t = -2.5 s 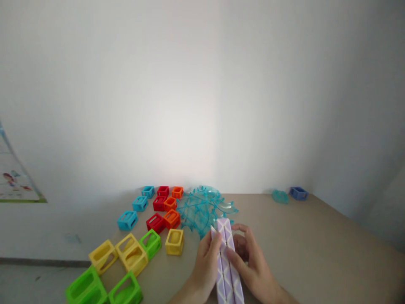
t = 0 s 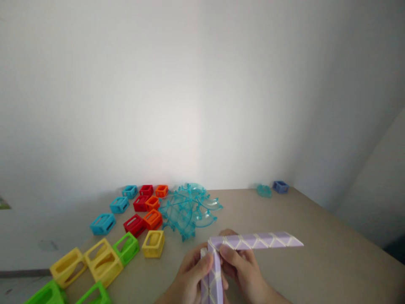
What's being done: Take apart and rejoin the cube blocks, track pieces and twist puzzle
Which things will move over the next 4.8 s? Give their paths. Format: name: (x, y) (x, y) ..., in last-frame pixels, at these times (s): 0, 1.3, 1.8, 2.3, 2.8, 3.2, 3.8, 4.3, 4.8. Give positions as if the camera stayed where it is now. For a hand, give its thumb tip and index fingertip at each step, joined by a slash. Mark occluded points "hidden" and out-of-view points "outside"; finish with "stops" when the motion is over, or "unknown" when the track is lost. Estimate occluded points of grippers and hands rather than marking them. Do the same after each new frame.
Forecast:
purple and white twist puzzle: (221, 247) (219, 259) (211, 264) (229, 237) (238, 229) (239, 230) (237, 232) (233, 227) (237, 231)
left hand: (210, 253)/(221, 261) (211, 254)/(220, 283) (212, 250)/(231, 284) (213, 247)/(213, 243) (201, 231)/(205, 237) (197, 231)/(203, 240) (191, 229)/(200, 239) (193, 231)/(205, 251) (202, 236)/(220, 265)
right hand: (221, 246)/(221, 256) (228, 267)/(212, 256) (230, 245)/(216, 249) (233, 222)/(230, 227) (231, 223)/(227, 228) (236, 224)/(230, 226) (235, 227)/(231, 225) (238, 223)/(235, 219) (233, 232)/(225, 229)

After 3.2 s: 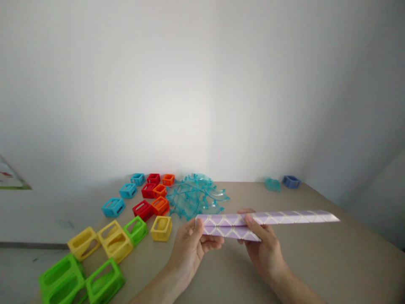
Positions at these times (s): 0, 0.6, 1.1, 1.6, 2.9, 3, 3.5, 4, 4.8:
left hand: (206, 219)/(211, 228) (199, 217)/(208, 226) (201, 219)/(213, 239) (210, 224)/(228, 253) (213, 224)/(218, 239) (214, 225)/(218, 238) (223, 237)/(217, 235) (216, 226)/(213, 235) (216, 233)/(215, 234)
right hand: (246, 215)/(240, 216) (245, 217)/(241, 216) (249, 214)/(244, 210) (243, 222)/(235, 219) (241, 215)/(234, 221) (238, 216)/(235, 218) (231, 223)/(231, 221) (225, 226)/(228, 223) (227, 230)/(232, 222)

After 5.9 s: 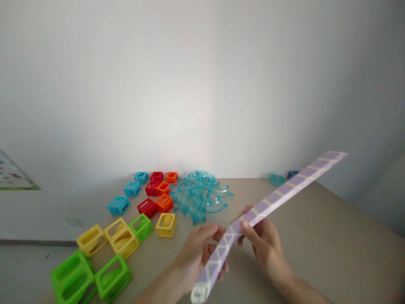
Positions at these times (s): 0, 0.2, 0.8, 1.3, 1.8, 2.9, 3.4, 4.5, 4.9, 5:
purple and white twist puzzle: (256, 214) (252, 215) (256, 214) (243, 221) (244, 234) (234, 233) (219, 230) (214, 227) stops
left hand: (219, 227)/(228, 236) (231, 247)/(238, 267) (235, 247)/(232, 263) (238, 260)/(236, 258) (240, 273)/(233, 267) (204, 259)/(219, 242) (201, 259)/(217, 236) (198, 249)/(215, 228) (199, 246)/(217, 227) (201, 247)/(218, 228)
right hand: (242, 221)/(242, 215) (237, 228)/(237, 224) (234, 228)/(234, 227) (230, 219)/(234, 225) (253, 201)/(255, 207) (281, 199)/(291, 192) (253, 204)/(250, 198) (241, 210)/(239, 207) stops

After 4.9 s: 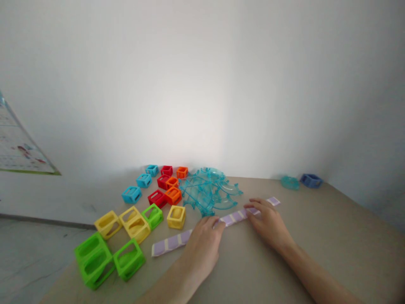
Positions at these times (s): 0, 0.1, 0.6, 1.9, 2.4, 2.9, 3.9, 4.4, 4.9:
light blue cube block: (152, 171) (152, 171) (152, 171) (152, 171) (152, 171) (152, 163) (231, 247) stops
left hand: (209, 239)/(226, 224) (210, 241)/(227, 224) (225, 235)/(230, 230) (183, 195)/(192, 194) (153, 176)/(148, 167) (155, 164)/(152, 164) (235, 269)/(231, 244) (146, 183)/(143, 179) (149, 181)/(145, 180)
right hand: (251, 211)/(245, 208) (252, 210)/(246, 207) (254, 207)/(248, 206) (256, 206)/(245, 200) (253, 204)/(243, 199) (253, 205)/(242, 200) (239, 267)/(223, 230) (237, 270)/(220, 227) (236, 269)/(219, 225)

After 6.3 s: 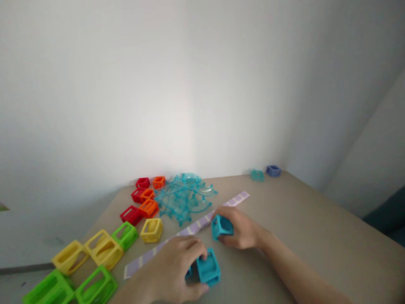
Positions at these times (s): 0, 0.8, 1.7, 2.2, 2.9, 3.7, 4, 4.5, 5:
light blue cube block: (222, 227) (218, 220) (225, 210) (219, 234) (211, 224) (208, 228) (207, 223) (203, 228) (202, 229)
light blue cube block: (208, 268) (201, 267) (199, 274) stops
light blue cube block: (189, 272) (186, 268) (180, 266) (182, 248) (185, 231) (190, 234) (190, 230) (185, 238) (184, 238)
left hand: (201, 288)/(204, 262) (206, 291)/(211, 254) (188, 239)/(190, 235) (185, 250)/(191, 231) (187, 235)/(191, 218) (191, 230)/(191, 218) (186, 222)/(191, 219) (194, 244)/(192, 222) (193, 243)/(191, 224)
right hand: (224, 240)/(214, 224) (215, 228)/(212, 211) (234, 207)/(221, 200) (228, 231)/(210, 220) (207, 235)/(207, 216) (206, 224)/(204, 212) (214, 216)/(204, 210) (206, 238)/(202, 221) (206, 240)/(201, 223)

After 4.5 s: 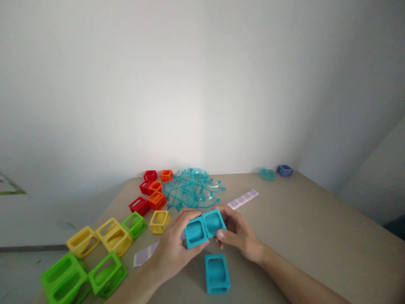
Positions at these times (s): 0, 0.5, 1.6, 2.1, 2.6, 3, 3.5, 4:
light blue cube block: (214, 224) (214, 225) (197, 211) (202, 218) (203, 219) (208, 221) (216, 239) (208, 240)
light blue cube block: (217, 273) (217, 273) (226, 224) (227, 216) (223, 215) (226, 217) (223, 217) (208, 217)
light blue cube block: (196, 232) (195, 232) (179, 222) (183, 223) (184, 223) (189, 226) (210, 264) (207, 269)
left hand: (204, 239)/(203, 217) (203, 238)/(202, 218) (192, 225)/(185, 209) (193, 226)/(188, 210) (196, 227)/(192, 211) (197, 233)/(199, 214) (201, 235)/(204, 217) (205, 229)/(210, 229)
right hand: (218, 234)/(212, 217) (217, 236)/(212, 218) (225, 208)/(220, 223) (225, 208)/(219, 208) (224, 215)/(221, 198) (223, 207)/(218, 206) (223, 210)/(221, 200) (214, 231)/(207, 225)

